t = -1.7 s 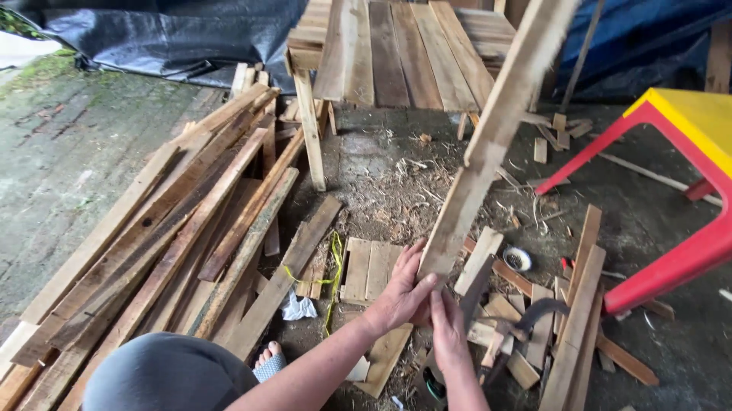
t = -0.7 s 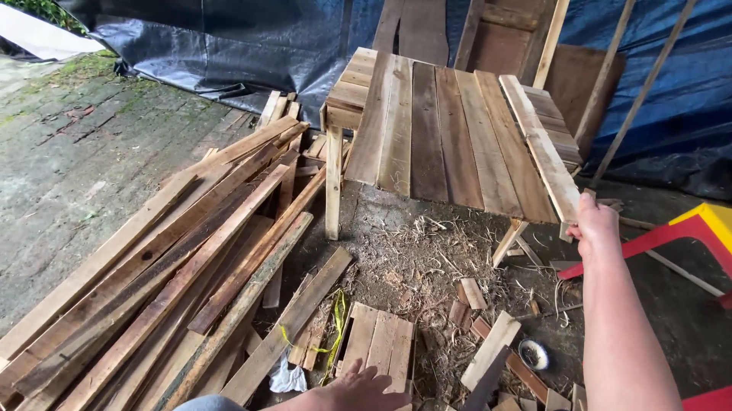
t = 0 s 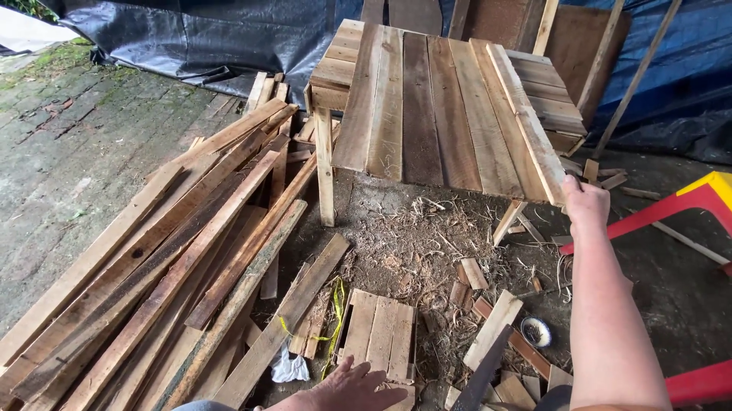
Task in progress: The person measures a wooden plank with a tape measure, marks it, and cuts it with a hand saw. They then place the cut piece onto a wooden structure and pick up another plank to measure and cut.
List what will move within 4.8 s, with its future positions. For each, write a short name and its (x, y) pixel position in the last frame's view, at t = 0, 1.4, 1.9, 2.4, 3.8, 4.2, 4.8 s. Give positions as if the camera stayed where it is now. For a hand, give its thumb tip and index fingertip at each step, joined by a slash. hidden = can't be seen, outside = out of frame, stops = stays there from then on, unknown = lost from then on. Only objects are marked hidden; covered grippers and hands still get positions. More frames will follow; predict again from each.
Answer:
pale wooden plank: (527, 121) (612, 174) outside outside outside outside (717, 351)
left hand: (383, 408)/(403, 393) outside/(388, 369) (355, 408)/(369, 364) (342, 405)/(357, 363) (340, 395)/(354, 352) (356, 394)/(371, 356) (450, 370)/(463, 301)
right hand: (569, 178)/(568, 191) (657, 239)/(654, 231) outside outside outside outside outside

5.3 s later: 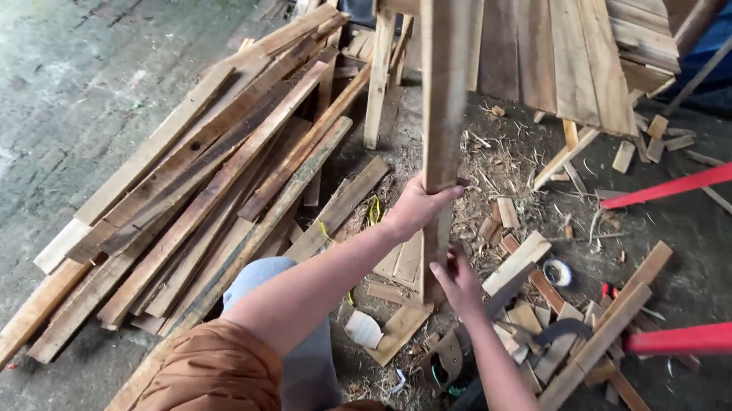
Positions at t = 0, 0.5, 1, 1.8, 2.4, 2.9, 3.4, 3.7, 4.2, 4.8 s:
pale wooden plank: (444, 126) (526, 163) (520, 178) (415, 144) (407, 144) (452, 170) (429, 185) (432, 187) (436, 188) (446, 191)
darker brown wooden plank: (430, 126) (518, 156) (511, 171) hidden hidden (441, 171) (416, 186) (416, 188) (411, 190) (408, 195)
left hand: (473, 191)/(467, 178) (495, 230)/(493, 204) (508, 235)/(498, 195) (408, 118)/(406, 111) (366, 120)/(394, 115) (425, 145)/(446, 119) (422, 143)/(426, 135) (418, 141)/(419, 133) (407, 137)/(422, 120) (384, 134)/(412, 149)
right hand: (425, 262)/(442, 247) (433, 252)/(444, 249) (435, 249)/(443, 253) (429, 269)/(436, 261) (463, 258)/(464, 252) (462, 266)/(434, 277) (455, 291)/(424, 268) (450, 278)/(431, 269) (465, 274)/(431, 273) (468, 278)/(468, 300)

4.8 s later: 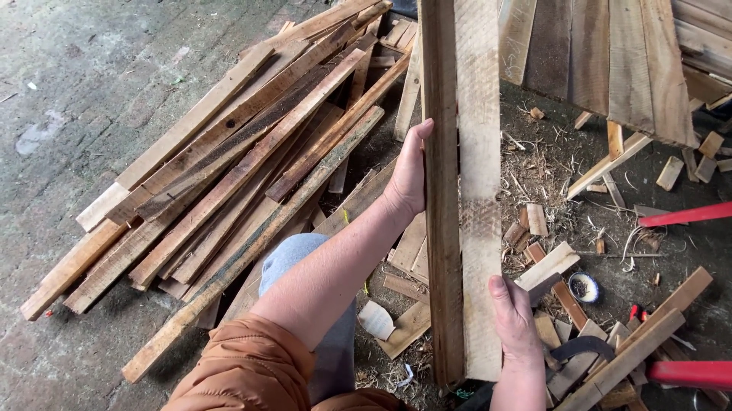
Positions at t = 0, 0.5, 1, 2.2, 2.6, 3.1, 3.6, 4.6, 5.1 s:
pale wooden plank: (480, 188) (485, 182) (484, 187) (475, 200) (479, 196) (489, 192) (496, 187) (493, 197) (488, 209)
darker brown wooden plank: (443, 188) (445, 184) (445, 187) (439, 196) (442, 195) (451, 191) (458, 191) (457, 202) (452, 212)
left hand: (425, 124)/(451, 142) (442, 125)/(455, 132) (441, 125)/(457, 130) (454, 143)/(455, 147) (450, 140)/(452, 150) (454, 144)/(459, 155) (458, 143)/(468, 159) (456, 141)/(469, 154) (463, 159)/(463, 154)
right hand: (496, 280)/(493, 302) (489, 293)/(480, 284) (487, 290)/(479, 278) (465, 297)/(469, 314) (467, 291)/(464, 269) (461, 283)/(500, 250) (477, 282)/(489, 266) (489, 286)/(498, 268) (492, 300)/(500, 266)

